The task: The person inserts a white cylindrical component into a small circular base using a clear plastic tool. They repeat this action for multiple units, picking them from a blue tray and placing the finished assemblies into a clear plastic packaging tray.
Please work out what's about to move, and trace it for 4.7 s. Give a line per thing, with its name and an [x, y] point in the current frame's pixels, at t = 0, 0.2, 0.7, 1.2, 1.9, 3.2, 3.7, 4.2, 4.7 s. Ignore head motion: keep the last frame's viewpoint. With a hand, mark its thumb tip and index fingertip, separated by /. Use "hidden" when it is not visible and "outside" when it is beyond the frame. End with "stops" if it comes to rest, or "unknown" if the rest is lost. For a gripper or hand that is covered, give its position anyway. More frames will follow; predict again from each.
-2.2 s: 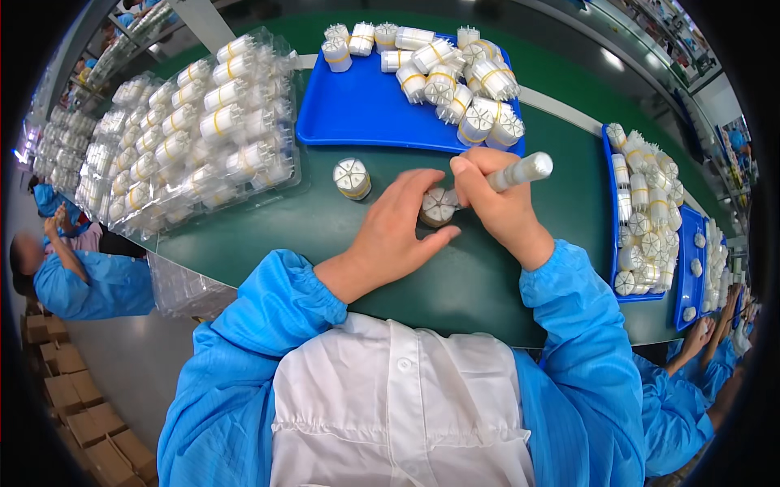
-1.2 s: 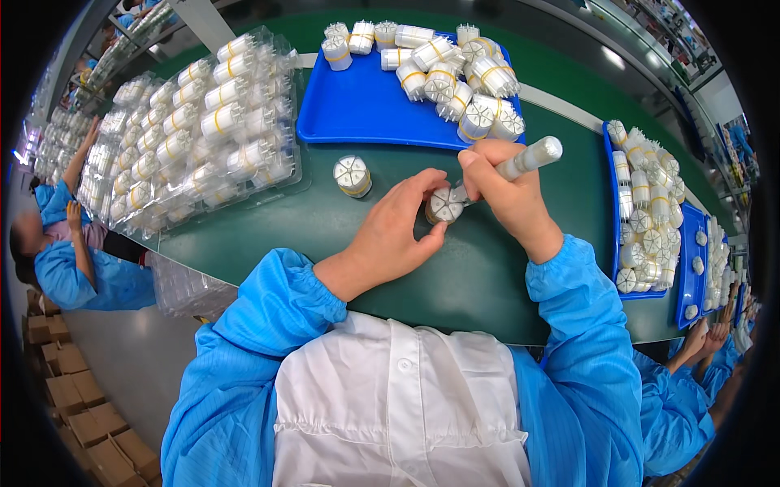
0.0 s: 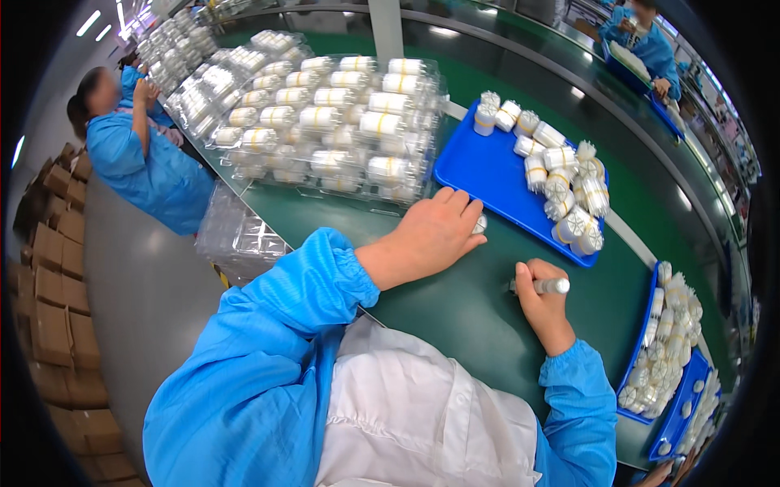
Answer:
clear plastic pen-shaped tool: [540, 286] [541, 286] [541, 287] [540, 288] [544, 285] [556, 282] [549, 280] [543, 290] [366, 351]
white cylindrical bundle with yellow band: [459, 253] [438, 239] [415, 181] [390, 122] [367, 152] stops
white cylindrical bundle with yellow band: [477, 224] [456, 211] hidden hidden [317, 139] [307, 143] stops
clear plastic packaging tray: [241, 229] [241, 229] [241, 229] [241, 229] [241, 229] [238, 225] [240, 230] [216, 238] [245, 345]
left hand: [477, 241]/[476, 205] [458, 224]/[451, 186] [305, 154]/[319, 118] [405, 145]/[396, 99] [305, 153]/[319, 127] [298, 252]/[290, 250] [276, 240]/[273, 242] [227, 266]/[219, 271] [299, 294]/[281, 323]
right hand: [516, 266]/[531, 288] [519, 266]/[531, 289] [518, 269]/[532, 289] [517, 269]/[532, 289] [520, 265]/[531, 288] [537, 260]/[539, 286] [529, 261]/[532, 286] [516, 269]/[522, 294] [325, 328]/[343, 311]

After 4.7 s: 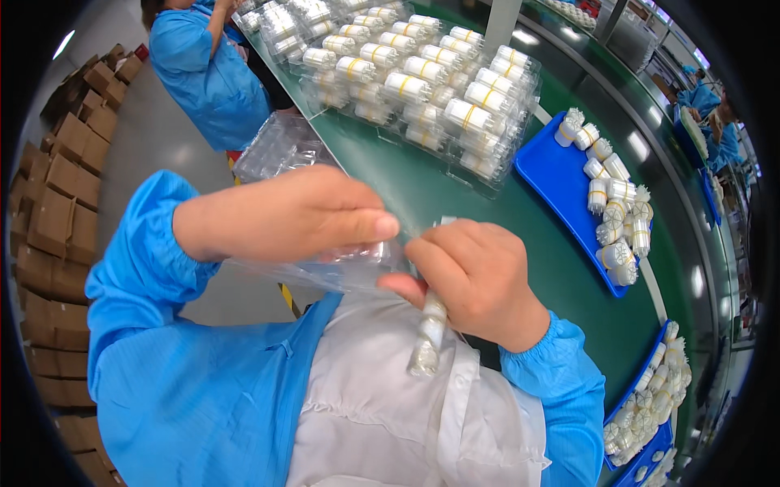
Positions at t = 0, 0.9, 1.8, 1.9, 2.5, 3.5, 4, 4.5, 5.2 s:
clear plastic pen-shaped tool: [434, 307] [378, 387] [403, 355] [401, 355] [405, 349] [408, 367] [426, 363] [510, 323] [611, 325]
clear plastic packaging tray: [329, 262] [306, 235] [329, 268] [327, 269] [337, 256] outside [435, 67] stops
left hand: [394, 225]/[351, 254] [348, 129]/[327, 150] [341, 194]/[348, 187] [347, 192]/[354, 185] [355, 185]/[352, 173] unknown
right hand: [396, 272]/[424, 259] [403, 331]/[420, 339] [405, 310]/[426, 321] [400, 311]/[425, 321] [398, 309]/[428, 315] [394, 304]/[436, 321] [417, 307]/[457, 327] [511, 289]/[532, 306] [615, 306]/[621, 300]

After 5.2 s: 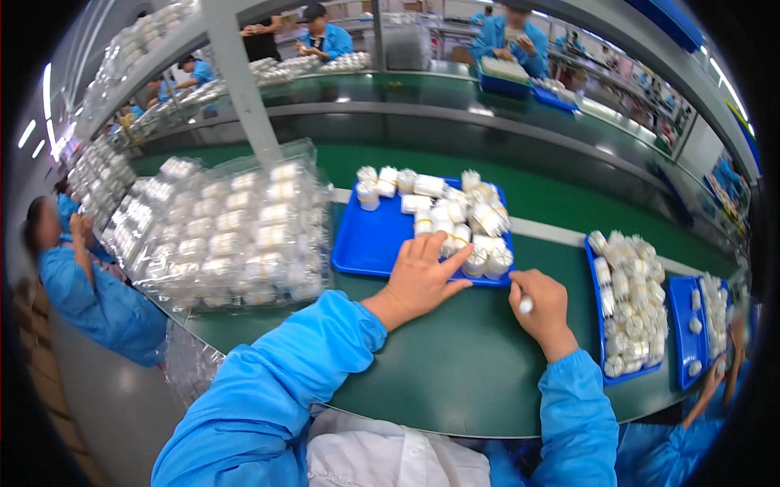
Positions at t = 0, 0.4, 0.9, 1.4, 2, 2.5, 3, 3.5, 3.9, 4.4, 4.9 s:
clear plastic pen-shaped tool: [525, 303] [497, 303] [463, 356] [431, 362] [500, 326] [521, 338] [510, 346] [518, 339] [508, 350] [511, 346] [514, 344]
blue plastic tray: [417, 236] [420, 235] [437, 254] stops
white cylindrical bundle with yellow band: hidden hidden hidden [421, 281] [427, 349] [439, 360] [441, 363] stops
left hand: [466, 286]/[471, 250] [468, 275]/[470, 244] [464, 312]/[474, 281] [424, 295]/[428, 265] [427, 370]/[435, 336] [441, 382]/[441, 343] [443, 387]/[444, 347] [439, 376]/[448, 346] [441, 376]/[448, 344] [444, 382]/[454, 342] [440, 384]/[452, 344]
right hand: [516, 286]/[515, 278] [502, 293]/[503, 284] [470, 347]/[482, 344] [437, 345]/[448, 342] [466, 328]/[476, 327] [468, 335]/[474, 342] [458, 345]/[467, 349] [466, 339]/[475, 347] [458, 345]/[468, 350] stops

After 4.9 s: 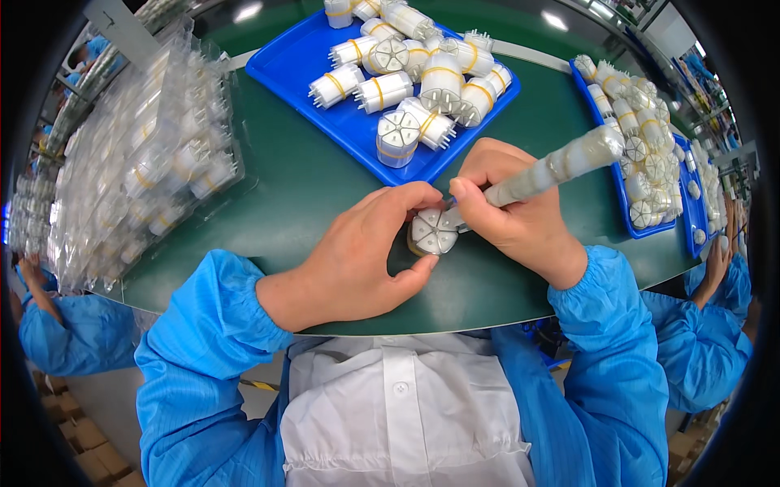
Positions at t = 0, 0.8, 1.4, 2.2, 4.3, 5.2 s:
clear plastic pen-shaped tool: [534, 179] [531, 190] [536, 174] [570, 152] [556, 179] [559, 179]
white cylindrical bundle with yellow band: [431, 233] [434, 235] [319, 189] stops
white cylindrical bundle with yellow band: [397, 138] [397, 138] [397, 138] [441, 212] [451, 231] [451, 231]
left hand: [431, 261]/[436, 195] [433, 267]/[433, 203] [329, 201]/[323, 141] [445, 230]/[451, 174] [444, 256]/[455, 186] [443, 255]/[460, 182]
right hand: [449, 191]/[465, 199] [446, 200]/[463, 204] [469, 170]/[487, 184] [493, 144]/[505, 165] [473, 187]/[488, 198] [474, 186]/[489, 196]

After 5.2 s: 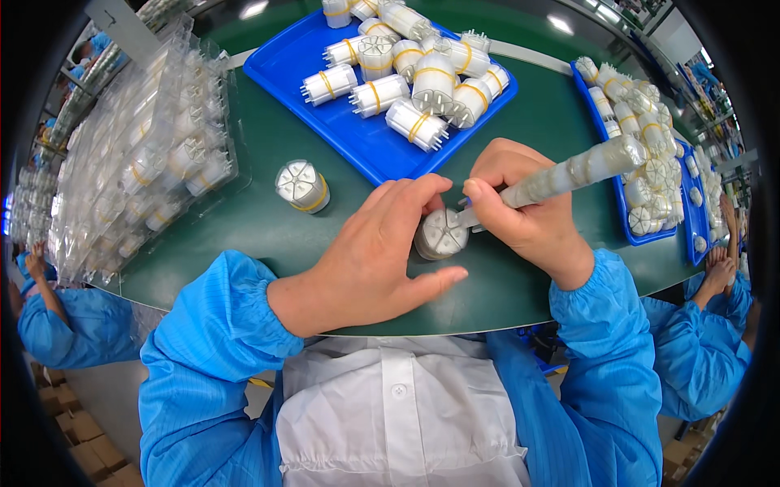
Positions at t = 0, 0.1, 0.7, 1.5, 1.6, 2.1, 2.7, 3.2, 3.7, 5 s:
clear plastic pen-shaped tool: [551, 183] [550, 179] [548, 179] [504, 193] [505, 200] [502, 206] [501, 182] [512, 171] [544, 176] [536, 174]
white cylindrical bundle with yellow band: [302, 186] [302, 186] [302, 186] [288, 161] [220, 77] [181, 57] [151, 44] stops
white cylindrical bundle with yellow band: [441, 234] [443, 234] [384, 256] [290, 213] [223, 141] [180, 100] [145, 64] stops
white cylindrical bundle with yellow band: [417, 124] [417, 124] [417, 124] [417, 124] [417, 124] [417, 124] [417, 124] [427, 127] [431, 225] [433, 225]
left hand: [431, 258]/[449, 184] [433, 257]/[448, 184] [386, 278]/[387, 209] [275, 166]/[251, 121] [190, 81]/[173, 52] [173, 8]/[160, 14] [392, 140]/[400, 112] [421, 149]/[438, 101] [437, 255]/[428, 198] [436, 252]/[440, 179]
right hand: [463, 189]/[479, 199] [464, 187]/[479, 196] [471, 178]/[490, 198] [451, 196]/[467, 207] [449, 201]/[465, 210] [449, 204]/[466, 210] [447, 188]/[464, 191] [454, 174]/[469, 177] [461, 178]/[472, 188] [455, 181]/[470, 193]

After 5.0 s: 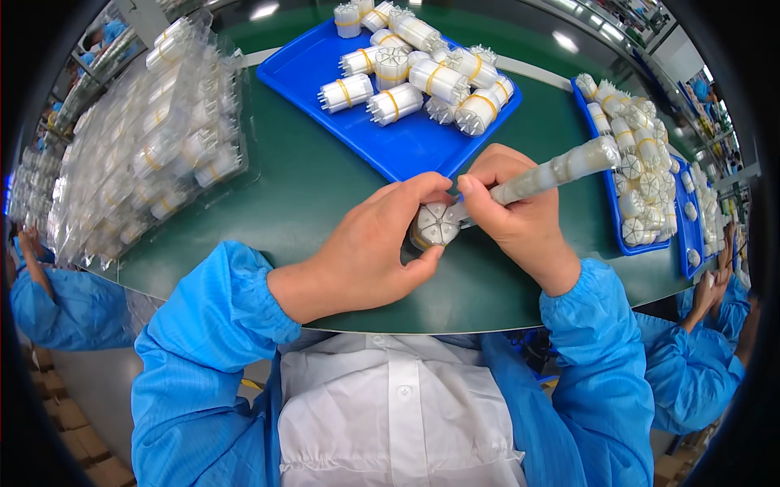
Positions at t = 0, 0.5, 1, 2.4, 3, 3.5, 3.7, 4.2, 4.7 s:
clear plastic pen-shaped tool: [534, 181] [538, 188] [549, 183] [531, 178] [535, 200] [537, 188] [533, 198] [533, 190] [536, 182]
white cylindrical bundle with yellow band: [435, 225] [436, 224] [434, 222] [290, 152] stops
white cylindrical bundle with yellow band: [346, 93] [346, 93] [346, 93] [340, 83] [435, 233] [437, 226] stops
left hand: [436, 253]/[443, 183] [433, 251]/[444, 180] [431, 252]/[442, 180] [351, 97]/[341, 71] [444, 266]/[448, 196] [438, 252]/[449, 187] [436, 249]/[443, 178] [432, 248]/[445, 181] [439, 254]/[452, 182]

